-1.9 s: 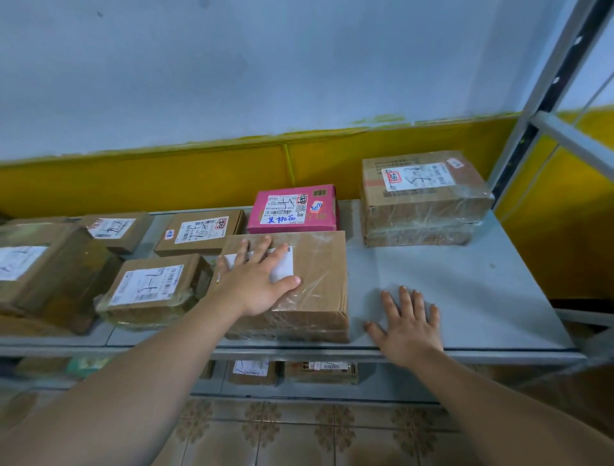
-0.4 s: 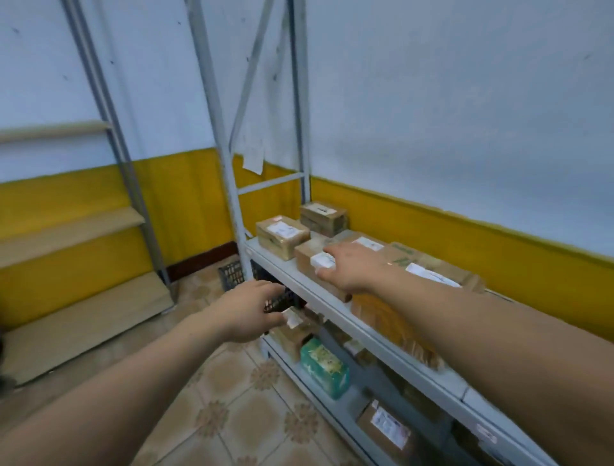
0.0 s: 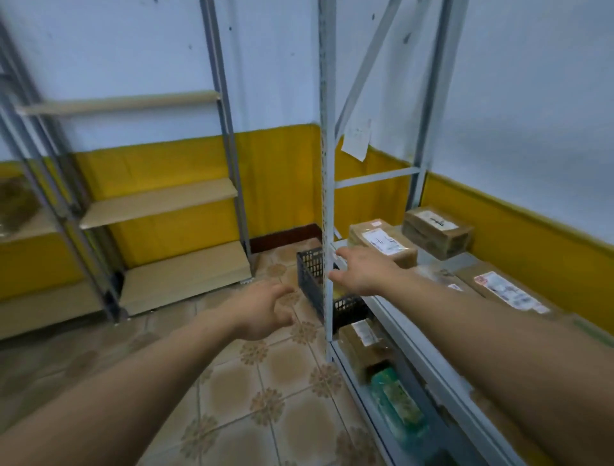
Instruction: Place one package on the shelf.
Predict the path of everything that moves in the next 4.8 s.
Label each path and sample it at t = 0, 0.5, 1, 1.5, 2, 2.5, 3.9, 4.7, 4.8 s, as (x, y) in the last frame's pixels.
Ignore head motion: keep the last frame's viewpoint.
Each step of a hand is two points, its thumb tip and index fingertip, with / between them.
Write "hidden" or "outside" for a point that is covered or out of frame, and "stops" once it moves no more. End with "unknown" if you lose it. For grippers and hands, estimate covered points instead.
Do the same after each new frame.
cardboard box with yellow tape: hidden (336, 292) (336, 292) (336, 292) (336, 292) (336, 292) (329, 234) (291, 152) (284, 151)
left hand: (298, 314)/(296, 281) (249, 240)/(252, 225) (269, 213)/(274, 207) (285, 204)/(290, 206) (305, 218)/(312, 220) (321, 254)/(325, 254) (315, 223)/(326, 219) (284, 147)/(291, 136) (279, 143)/(284, 132)
right hand: (326, 269)/(337, 248) (268, 214)/(281, 204) (284, 205)/(295, 204) (313, 202)/(326, 207) (334, 223)/(342, 232) (345, 263)/(348, 269) (336, 235)/(351, 240) (295, 158)/(305, 156) (286, 160)/(301, 155)

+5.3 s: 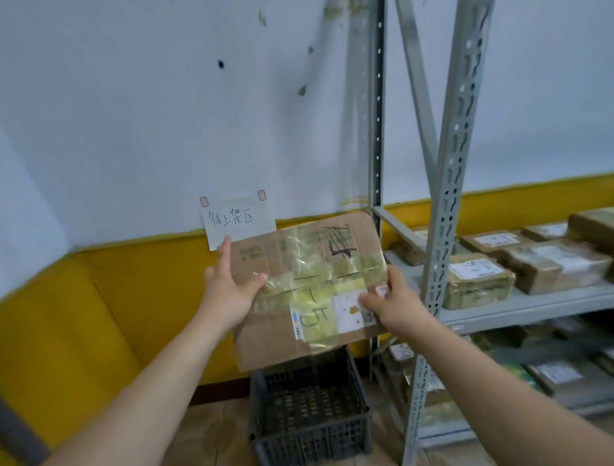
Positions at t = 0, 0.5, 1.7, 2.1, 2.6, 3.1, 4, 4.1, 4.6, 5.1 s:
cardboard box with yellow tape: (309, 288) (318, 313) outside outside outside outside outside outside outside outside
left hand: (264, 271)/(225, 232) (252, 322)/(228, 279) outside outside outside outside outside outside outside outside
right hand: (360, 292)/(374, 269) (388, 321)/(420, 294) outside outside outside outside outside outside outside outside

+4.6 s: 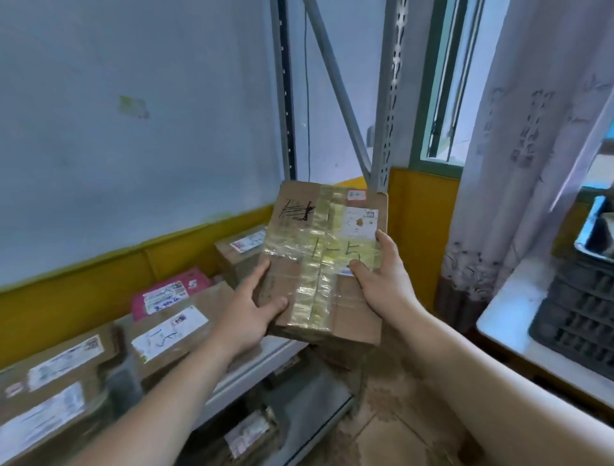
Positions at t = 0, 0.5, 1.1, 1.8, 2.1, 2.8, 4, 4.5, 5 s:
cardboard box with yellow tape: (324, 261) (289, 238) (281, 230) (305, 279) (305, 294) (301, 287) stops
left hand: (287, 295)/(270, 254) (262, 256)/(248, 225) (243, 233)/(227, 208) (288, 275)/(259, 259) (290, 295)/(256, 279) (249, 303)/(222, 288) (255, 269)/(230, 261) (243, 258)/(224, 253) (245, 257)/(225, 249)
right hand: (351, 258)/(377, 227) (320, 212)/(338, 199) (318, 206)/(331, 192) (338, 264)/(343, 250) (335, 276)/(338, 264) (300, 289)/(299, 275) (293, 256)/(295, 243) (269, 239)/(270, 227) (269, 236)/(272, 225)

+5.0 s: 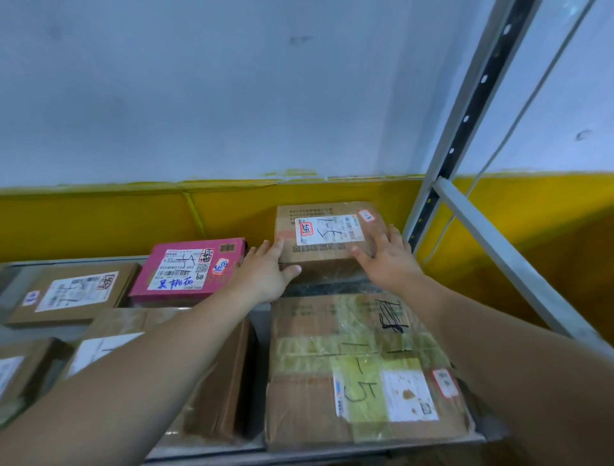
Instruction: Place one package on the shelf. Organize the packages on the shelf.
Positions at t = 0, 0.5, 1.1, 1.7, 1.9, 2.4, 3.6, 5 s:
cardboard box with yellow tape: (363, 367) (357, 364) (358, 352) (354, 350) (351, 343) stops
left hand: (298, 264)/(281, 234) (333, 368)/(315, 323) (339, 379)/(315, 328) (262, 349)/(239, 304) (222, 385)/(197, 330) (233, 383)/(204, 329) (221, 271)/(204, 242) outside
right hand: (353, 244)/(373, 220) (381, 336)/(392, 301) (384, 341)/(393, 301) (357, 340)/(368, 297) (320, 354)/(331, 308) (309, 365)/(327, 317) (279, 240)/(300, 217) (50, 331)/(92, 282)

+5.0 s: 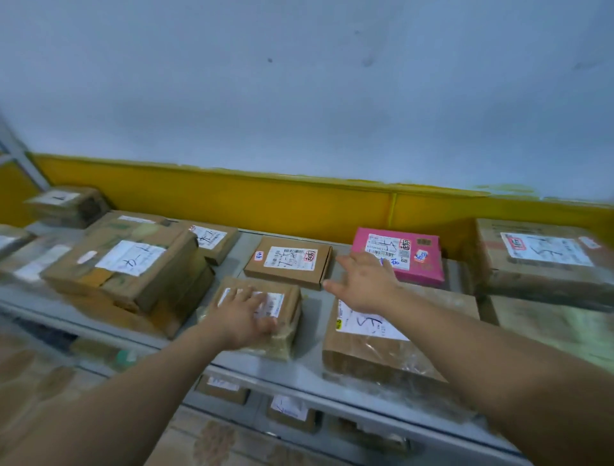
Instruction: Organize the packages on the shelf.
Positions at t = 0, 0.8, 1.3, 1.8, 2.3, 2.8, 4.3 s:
small tape-wrapped brown box with white 1-5 label: (257, 312) (253, 315) (255, 317) (257, 316) (258, 318) (263, 328) (270, 328)
left hand: (275, 316)/(265, 288) (269, 329)/(264, 292) (268, 349)/(274, 294) (272, 349)/(278, 293) (283, 308)/(277, 276) (290, 309)/(279, 286) (202, 261)/(195, 233)
right hand: (323, 280)/(338, 251) (334, 301)/(356, 276) (335, 303)/(357, 274) (334, 303)/(357, 274) (335, 302)/(357, 274) (335, 303)/(356, 274) (271, 270)/(296, 244)

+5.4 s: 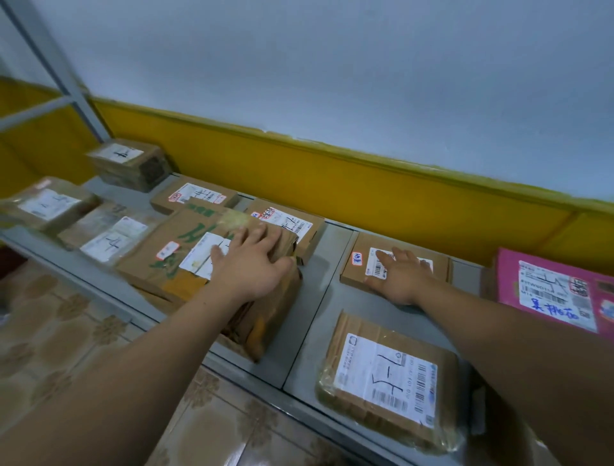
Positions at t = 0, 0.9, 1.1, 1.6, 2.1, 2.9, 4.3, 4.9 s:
left hand: (290, 252)/(281, 223) (195, 246)/(191, 213) (193, 245)/(189, 213) (235, 230)/(237, 199) (235, 229)/(238, 198) (231, 226)/(236, 198) (116, 230)/(129, 204) (101, 210)/(114, 185)
right hand: (364, 274)/(379, 248) (252, 244)/(293, 223) (254, 242)/(292, 221) (275, 205)/(305, 209) (281, 220)/(303, 205) (290, 229)/(305, 208) (136, 229)/(169, 216) (130, 217)/(166, 203)

